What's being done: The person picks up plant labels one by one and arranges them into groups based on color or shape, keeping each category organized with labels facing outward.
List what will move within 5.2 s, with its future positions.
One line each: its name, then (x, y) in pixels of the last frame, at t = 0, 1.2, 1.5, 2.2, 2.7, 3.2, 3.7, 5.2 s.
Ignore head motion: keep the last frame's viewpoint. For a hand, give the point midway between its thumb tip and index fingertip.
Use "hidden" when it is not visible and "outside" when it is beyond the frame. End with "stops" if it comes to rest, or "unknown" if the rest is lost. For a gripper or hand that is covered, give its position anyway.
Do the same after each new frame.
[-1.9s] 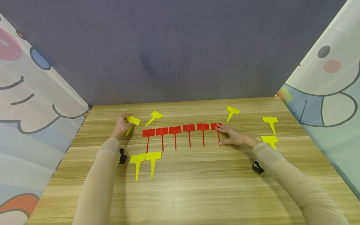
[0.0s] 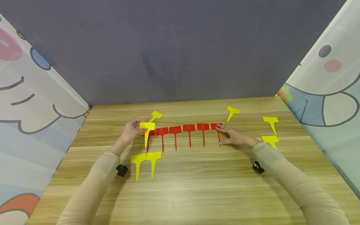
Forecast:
yellow T-shaped plant label: (147, 128) (160, 145) (162, 148) (167, 151) (169, 153) (169, 155) stops
left hand: (143, 127) (157, 144) (159, 147) (164, 151) (166, 153) (167, 154) (167, 157) (168, 153)

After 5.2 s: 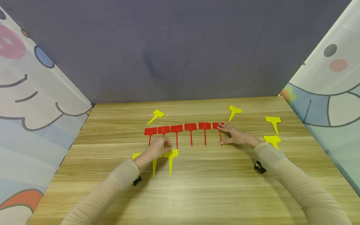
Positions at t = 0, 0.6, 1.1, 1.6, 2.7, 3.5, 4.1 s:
left hand: (170, 151) (164, 136) (160, 124) (158, 115) stops

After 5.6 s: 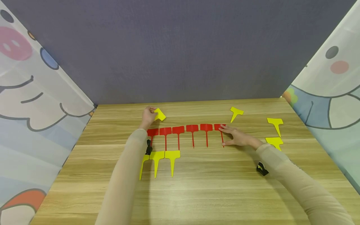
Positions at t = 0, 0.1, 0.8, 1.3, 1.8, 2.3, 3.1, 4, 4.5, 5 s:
yellow T-shaped plant label: (159, 116) (160, 115) (164, 116) (169, 119) (173, 124) (175, 131) (183, 142) (186, 150) (187, 153) (187, 155)
left hand: (156, 111) (156, 110) (159, 113) (164, 116) (167, 122) (170, 127) (177, 138) (180, 148) (181, 151) (182, 152)

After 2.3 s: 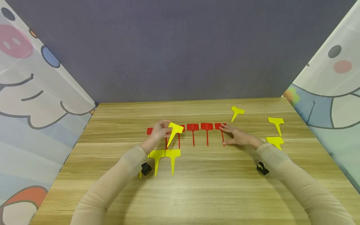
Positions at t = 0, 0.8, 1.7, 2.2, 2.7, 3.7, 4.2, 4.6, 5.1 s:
yellow T-shaped plant label: (175, 130) (183, 141) (186, 148) (187, 152) (187, 153) stops
left hand: (170, 126) (178, 137) (180, 146) (181, 149) (182, 151) (180, 149) (172, 150) (161, 153) (150, 158)

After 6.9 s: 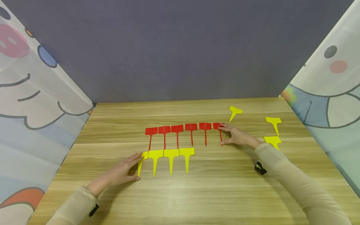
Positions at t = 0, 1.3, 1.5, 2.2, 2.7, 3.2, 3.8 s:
right hand: (221, 137) (232, 117) (233, 115) (237, 111) stops

